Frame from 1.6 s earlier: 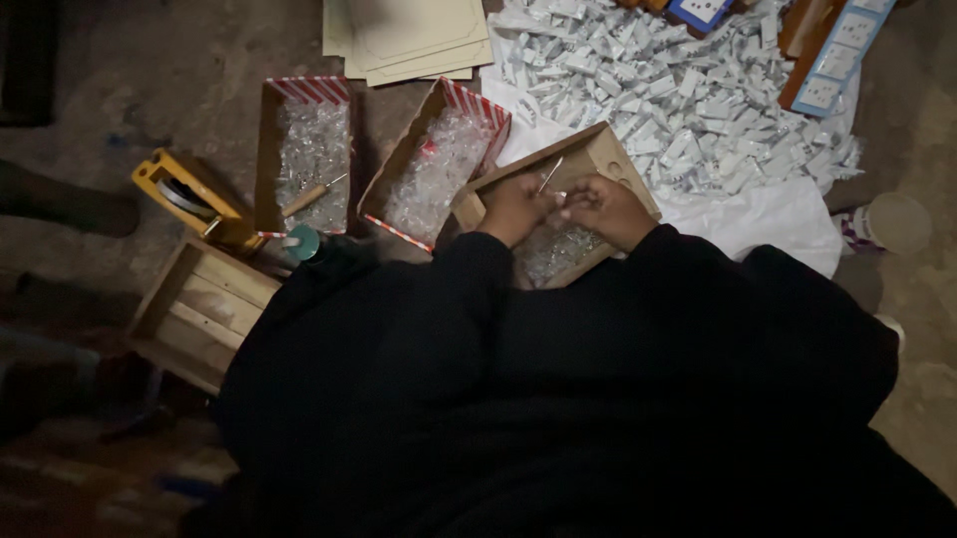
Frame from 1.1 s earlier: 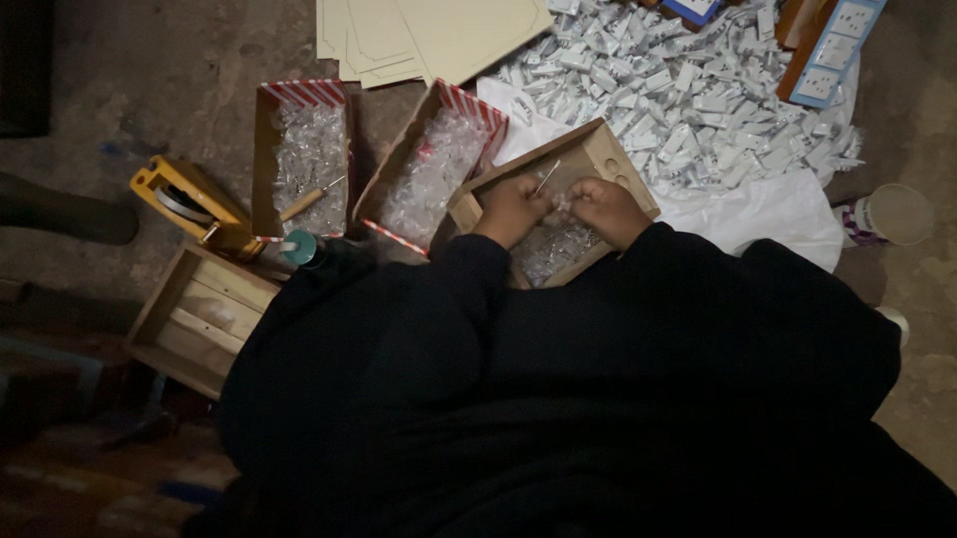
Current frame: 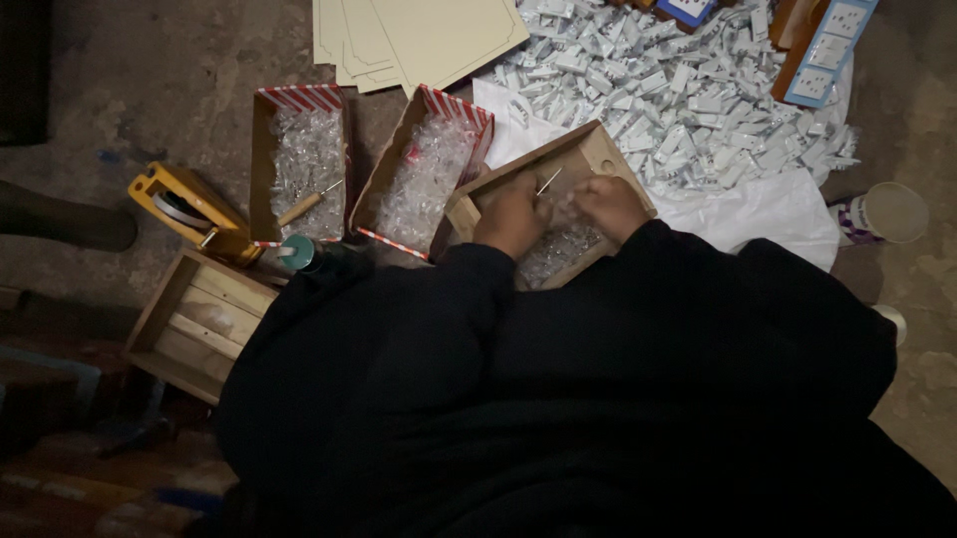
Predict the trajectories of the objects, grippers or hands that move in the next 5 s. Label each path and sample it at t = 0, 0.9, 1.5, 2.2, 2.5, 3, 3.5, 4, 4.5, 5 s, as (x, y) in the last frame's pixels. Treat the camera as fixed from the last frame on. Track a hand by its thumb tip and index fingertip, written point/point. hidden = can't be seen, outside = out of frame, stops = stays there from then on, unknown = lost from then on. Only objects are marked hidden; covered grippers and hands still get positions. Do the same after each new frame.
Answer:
thin metal screwdriver: (546, 185) (558, 212) (554, 202) (548, 190) (551, 201) (544, 176) (544, 188) stops
left hand: (546, 205)/(538, 191) (547, 224)/(546, 222) (557, 203)/(545, 200) (555, 210)/(543, 196) (556, 215)/(547, 214) (546, 199)/(534, 192) (547, 209)/(539, 199) stops
right hand: (574, 198)/(570, 205) (571, 203)/(570, 199) (562, 194)/(562, 208) (559, 220)/(558, 213) (564, 221)/(559, 217) (582, 203)/(585, 203) (561, 205)/(561, 202) (563, 202)/(561, 203) (557, 209)/(556, 210) (564, 197)/(560, 202)

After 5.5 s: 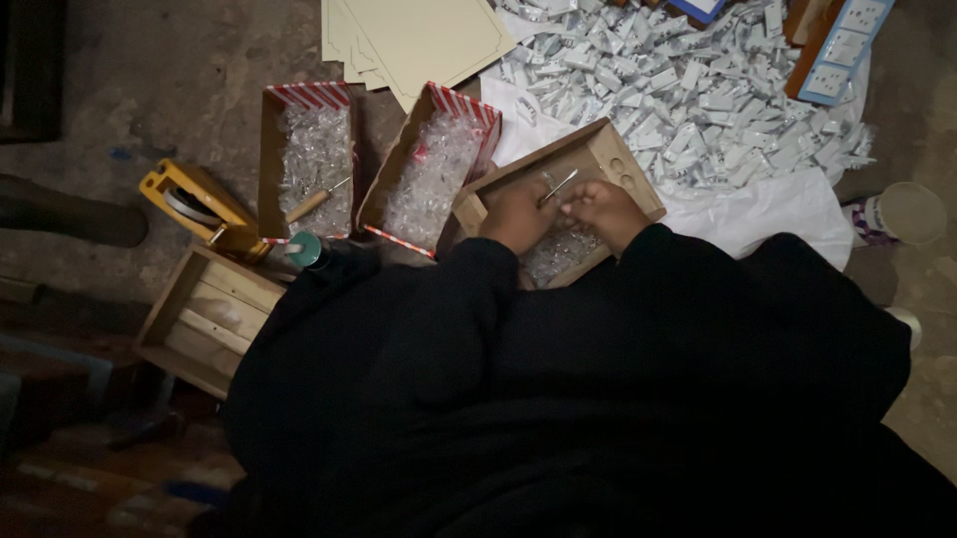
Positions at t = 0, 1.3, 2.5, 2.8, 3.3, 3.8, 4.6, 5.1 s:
left hand: (556, 205)/(550, 203) (432, 168)/(425, 163) (556, 200)/(554, 191) (559, 198)/(547, 198) (556, 191)/(551, 193) (556, 193)/(552, 194) (557, 190)/(552, 185) (560, 193)/(550, 195)
right hand: (565, 207)/(565, 208) (582, 212)/(578, 204) (564, 212)/(563, 196) (569, 200)/(568, 209) (573, 195)/(570, 200) stops

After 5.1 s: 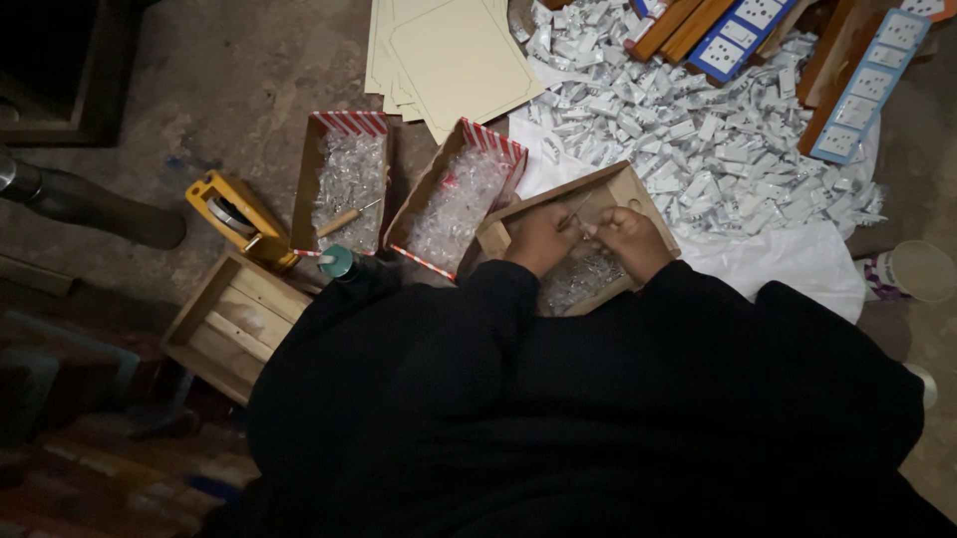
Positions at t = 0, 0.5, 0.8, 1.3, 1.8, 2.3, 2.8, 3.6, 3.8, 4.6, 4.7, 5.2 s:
thin metal screwdriver: (574, 211) (576, 208) (576, 207) (586, 222) (581, 215) (589, 225) (585, 236) (584, 222) (585, 221) (579, 232) (577, 234) (586, 233)
left hand: (580, 228)/(570, 230) (576, 229)/(579, 232) (578, 228)/(573, 228) (583, 237)/(576, 233) (578, 233)/(568, 236) (576, 236)/(578, 230) (573, 244)/(572, 242) (573, 228)/(569, 228) (574, 233)/(566, 231) (578, 243)/(571, 238) (577, 247)/(569, 244) (592, 246)/(582, 245)
right hand: (594, 227)/(594, 229) (600, 232)/(595, 233) (596, 233)/(590, 232) (590, 240)/(587, 238) (588, 234)/(585, 242) (613, 210)/(607, 218) (598, 225)/(597, 224) (593, 229)/(588, 231) (588, 231)/(586, 238) (586, 251)/(583, 251) (585, 252)/(581, 251) (607, 234)/(603, 233)

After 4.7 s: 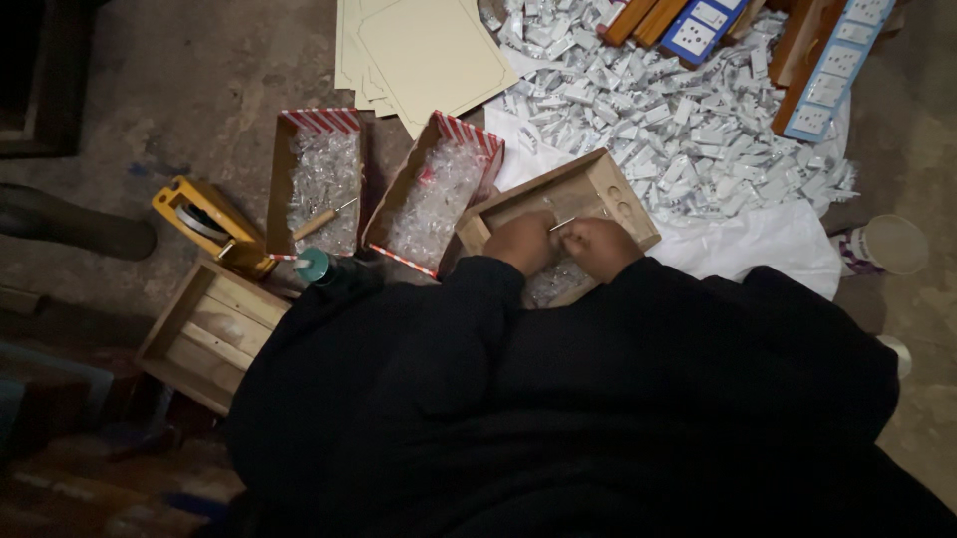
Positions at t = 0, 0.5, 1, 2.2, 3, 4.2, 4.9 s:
right hand: (567, 243)/(563, 242) (589, 223)/(585, 222) (569, 224)/(570, 224) (570, 220)/(568, 226) (574, 225)/(568, 226) (572, 226)/(567, 224) (572, 231)/(569, 232)

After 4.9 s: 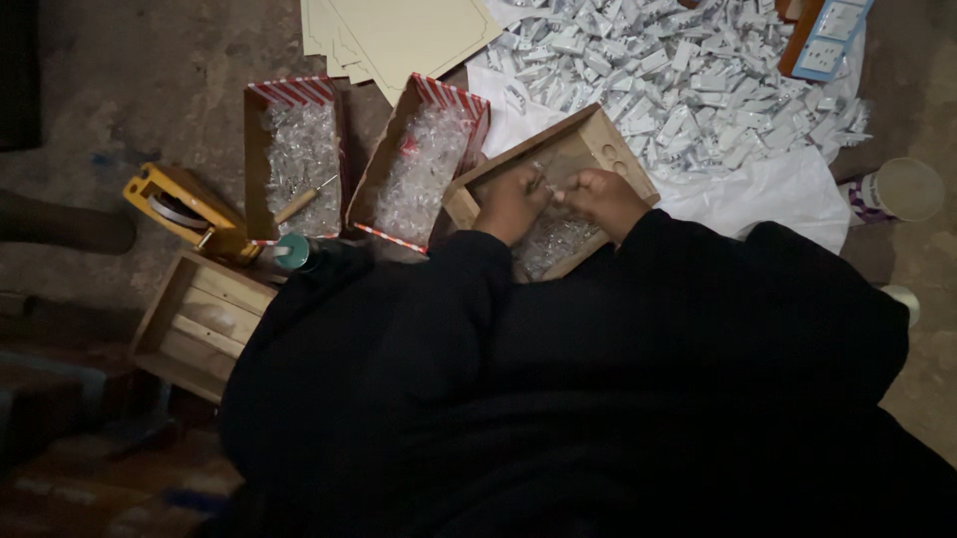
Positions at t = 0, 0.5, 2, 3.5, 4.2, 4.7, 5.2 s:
thin metal screwdriver: (541, 173) (543, 174) (547, 177) (551, 177) (559, 184) (557, 188) hidden
left hand: (547, 192)/(543, 188) (542, 193)/(538, 182) (544, 195)/(538, 191) (547, 194)/(538, 191) (544, 196)/(547, 185) (553, 192)/(550, 187) (519, 178)/(502, 173)
right hand: (564, 196)/(561, 198) (567, 207)/(566, 202) (559, 202)/(552, 198) (558, 201)/(556, 203) (582, 166)/(576, 171) (560, 179)/(560, 171) (554, 207)/(559, 215)

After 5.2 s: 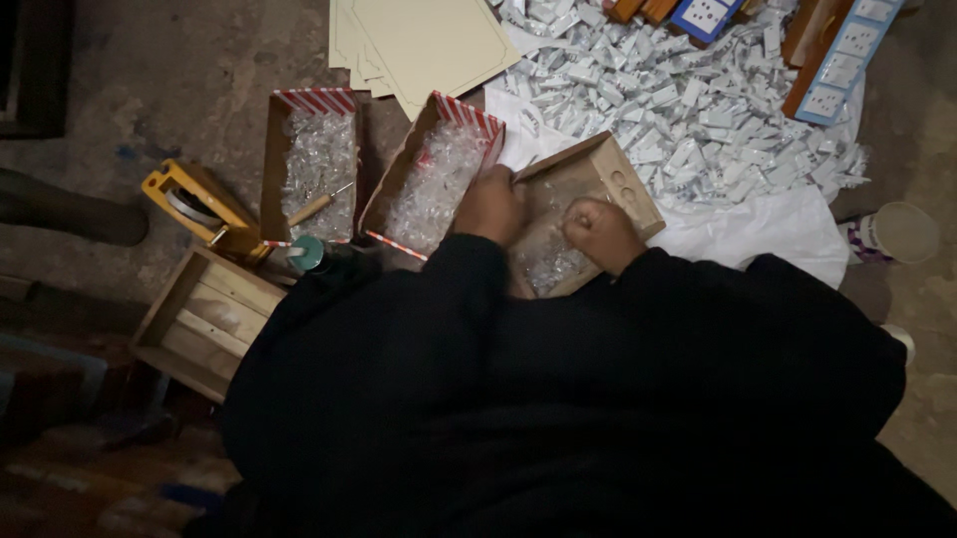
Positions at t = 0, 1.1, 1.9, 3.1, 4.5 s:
thin metal screwdriver: hidden (580, 213) (553, 198) (565, 203) hidden
left hand: (534, 193)/(518, 188) (583, 227)/(575, 221) (558, 215)/(553, 214) (568, 221)/(561, 218) (420, 177)/(410, 169)
right hand: (567, 224)/(570, 232) (590, 218)/(588, 218) (571, 212)/(568, 210) (570, 215)/(567, 217) (580, 223)/(575, 214)

